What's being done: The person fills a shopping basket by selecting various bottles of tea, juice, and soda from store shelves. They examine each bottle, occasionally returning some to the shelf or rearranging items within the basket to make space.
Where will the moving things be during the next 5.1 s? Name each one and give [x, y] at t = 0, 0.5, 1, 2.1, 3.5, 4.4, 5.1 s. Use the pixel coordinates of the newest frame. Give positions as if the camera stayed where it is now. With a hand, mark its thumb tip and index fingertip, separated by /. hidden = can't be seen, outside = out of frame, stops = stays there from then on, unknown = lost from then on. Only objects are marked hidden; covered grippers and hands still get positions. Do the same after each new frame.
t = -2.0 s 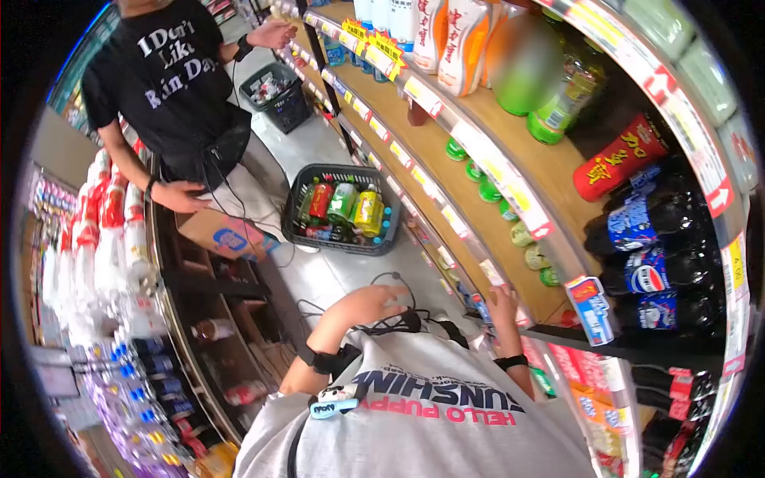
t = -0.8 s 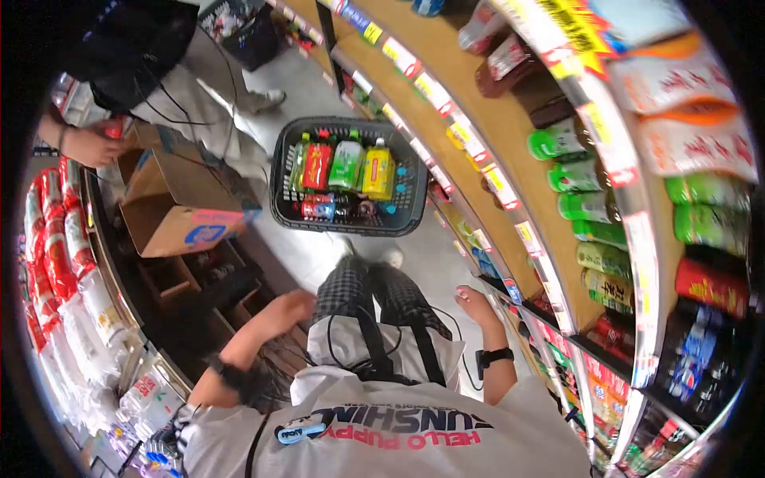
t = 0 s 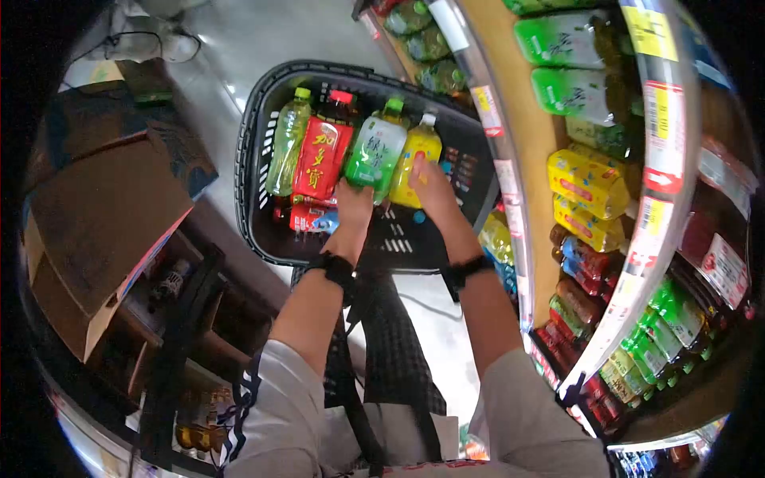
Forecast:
black shopping basket: [365, 167] [365, 167] [365, 167] [365, 167] [351, 174] [345, 178] [347, 181]
green tea bottle with white-green label: [377, 152] [379, 155] [514, 149] [554, 112] stops
left hand: [370, 186]/[349, 172] [374, 184]/[359, 178] [471, 167]/[449, 104] [371, 198]/[373, 192] [271, 247]/[260, 257] [266, 241]/[252, 249] [281, 248]/[278, 243]
right hand: [409, 176]/[415, 165] [373, 139]/[411, 126] [512, 180]/[566, 162] [543, 168]/[552, 162] [451, 222]/[477, 223] [358, 114]/[359, 85] [364, 105]/[366, 88]

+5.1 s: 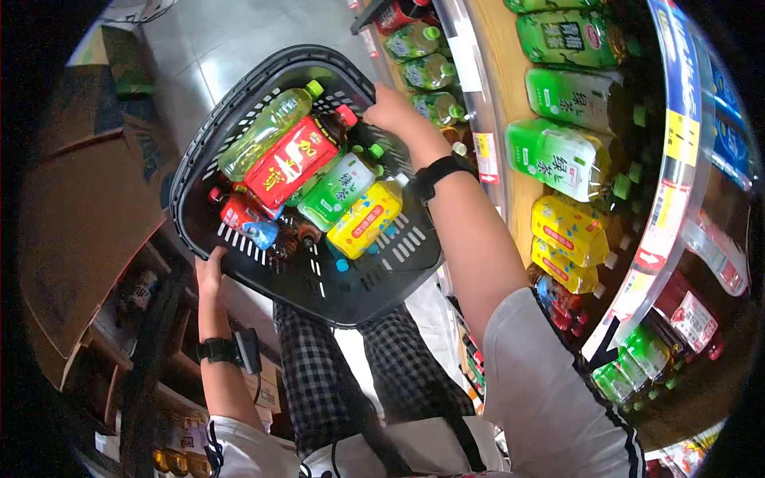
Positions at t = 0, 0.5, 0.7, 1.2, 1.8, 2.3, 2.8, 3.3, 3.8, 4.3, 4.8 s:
black shopping basket: [316, 191] [316, 194] [314, 195] [327, 167] stops
slim pale green drink bottle: [268, 130] [268, 130] [268, 130] [267, 126] [306, 285] outside outside [518, 476] [494, 442] [497, 413] [496, 384]
left hand: [220, 248]/[218, 241] [222, 255]/[218, 248] [215, 253]/[176, 242] [238, 162]/[231, 153] [242, 320]/[220, 266] outside outside outside [534, 469]/[526, 457] [510, 424]/[507, 416] [505, 425]/[507, 417]
right hand: [368, 110]/[373, 96] [381, 124]/[387, 94] [381, 122]/[391, 90] [305, 81]/[305, 76] [422, 345]/[430, 312] outside outside outside [513, 475]/[507, 468] [510, 440]/[511, 438] [506, 409]/[510, 404]

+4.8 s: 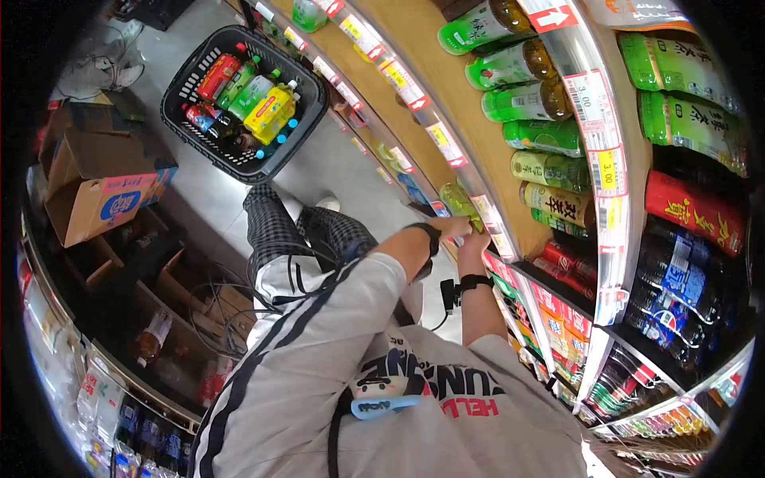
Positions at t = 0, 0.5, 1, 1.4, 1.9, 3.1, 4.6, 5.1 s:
large red-label herbal tea bottle: [220, 75] [220, 75] [220, 75] [220, 75] [218, 74] [362, 181] [400, 244] [465, 230]
left hand: [468, 234]/[474, 228] [450, 216]/[451, 214] [344, 180]/[346, 181] [234, 117]/[239, 115] [197, 87]/[201, 89] [331, 161]/[333, 167] [382, 226]/[381, 224] [458, 235]/[459, 225]
right hand: [469, 221]/[475, 216] [477, 208]/[484, 208] [454, 216]/[461, 214] [292, 124]/[292, 122] [218, 63]/[240, 59] [352, 186]/[380, 175] [407, 254]/[422, 249] [468, 245]/[481, 245]

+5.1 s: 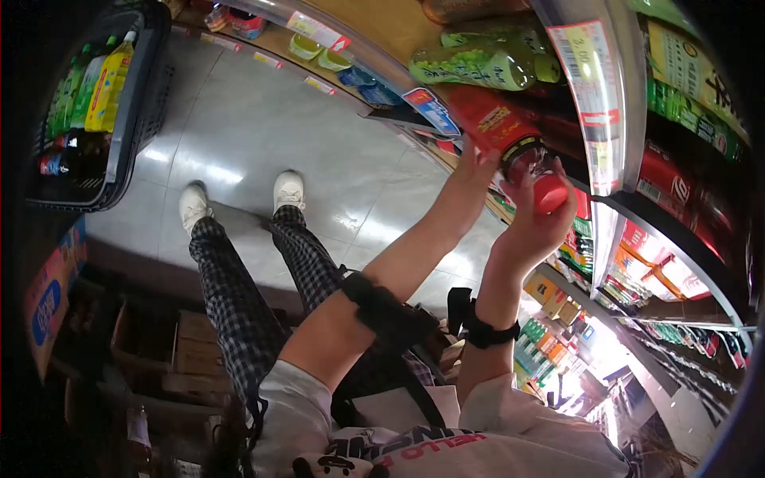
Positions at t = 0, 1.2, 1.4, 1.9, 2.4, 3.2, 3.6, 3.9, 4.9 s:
yellow pear drink bottle: [110, 86] [110, 86] [110, 86] [105, 91] [77, 97] hidden hidden hidden hidden
yellow pear drink bottle: [135, 89] [135, 89] [135, 89] [135, 89] [135, 89] [135, 89] [135, 89] [135, 89] [76, 87]
left hand: [499, 152]/[486, 126] [106, 121]/[118, 110] [70, 132]/[80, 126] [80, 123]/[92, 119] unknown
right hand: [528, 175]/[558, 169] [187, 85]/[185, 80] [106, 97]/[114, 87] [101, 67]/[124, 51] unknown

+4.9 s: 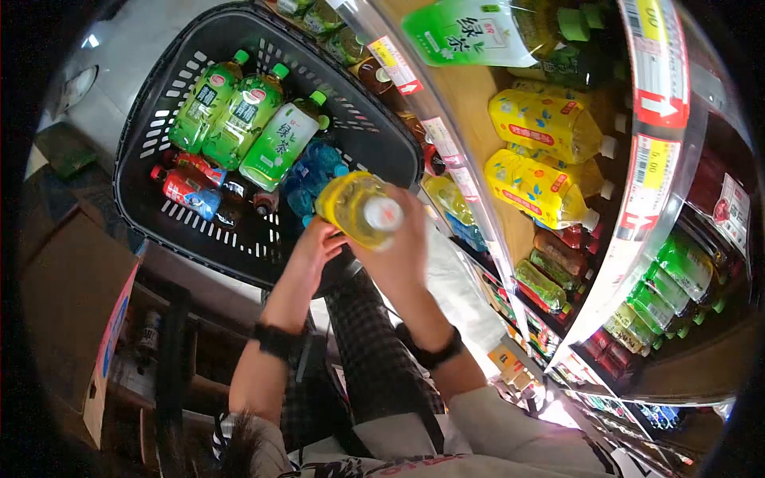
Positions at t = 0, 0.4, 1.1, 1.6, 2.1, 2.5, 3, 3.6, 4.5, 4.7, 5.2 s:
yellow pear drink bottle: [359, 209] [522, 187] [539, 161] [489, 112] stops
green tea bottle with white-green label: [282, 143] [282, 143] [282, 143] [282, 143] [285, 142] [290, 142] [330, 125] outside outside outside outside
left hand: [332, 219]/[339, 213] [503, 211]/[486, 158] [502, 193]/[489, 150] [295, 171]/[289, 163] [246, 146]/[249, 137] [257, 162]/[247, 149] [242, 142]/[266, 146] outside [324, 25]/[336, 20] [237, 146]/[242, 139] [207, 153]/[219, 146]
right hand: [356, 228]/[386, 187] [510, 214]/[565, 190] [538, 188]/[581, 178] [343, 163]/[354, 143] [281, 136]/[293, 129] [278, 139]/[305, 136] [284, 155]/[364, 85] outside outside [294, 41]/[299, 9] [240, 100]/[268, 82]

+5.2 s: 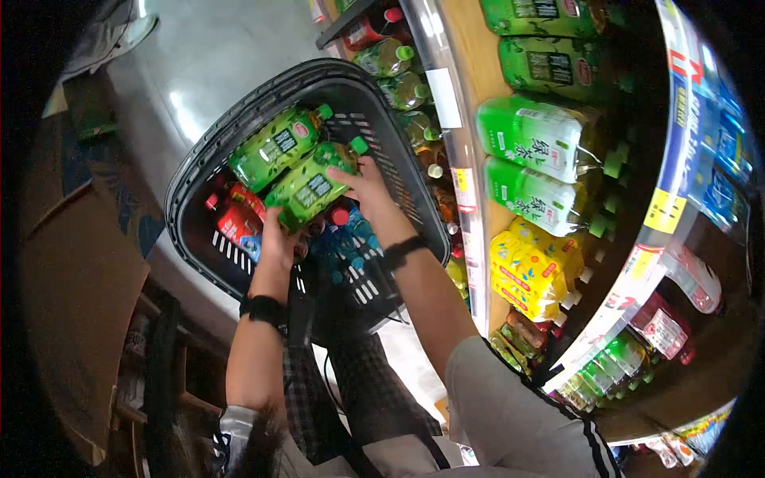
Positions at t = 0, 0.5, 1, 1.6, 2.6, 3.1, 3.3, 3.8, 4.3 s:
green plum tea bottle: [313, 185] [495, 107] [548, 72] [528, 75] stops
green plum tea bottle: [277, 146] [277, 146] [277, 146] [277, 146] [370, 124] outside outside outside hidden
small iced tea bottle with red-blue label: [251, 203] [251, 203] [251, 203] [251, 203] [251, 203] [251, 203] [251, 203] [251, 203] [260, 188]
left hand: [281, 206]/[287, 198] [483, 163]/[449, 100] [575, 98]/[523, 57] [328, 157]/[322, 147] [292, 145]/[295, 108] [588, 1]/outside [567, 11]/outside [296, 204]/[294, 188] [257, 205]/[265, 202]
right hand: [331, 171]/[351, 155] [490, 163]/[585, 123] [559, 81]/[593, 88] [535, 90]/[599, 82] [418, 178]/[465, 122] outside/[603, 2] outside/[567, 7] [530, 6]/[602, 15] [279, 202]/[281, 195]

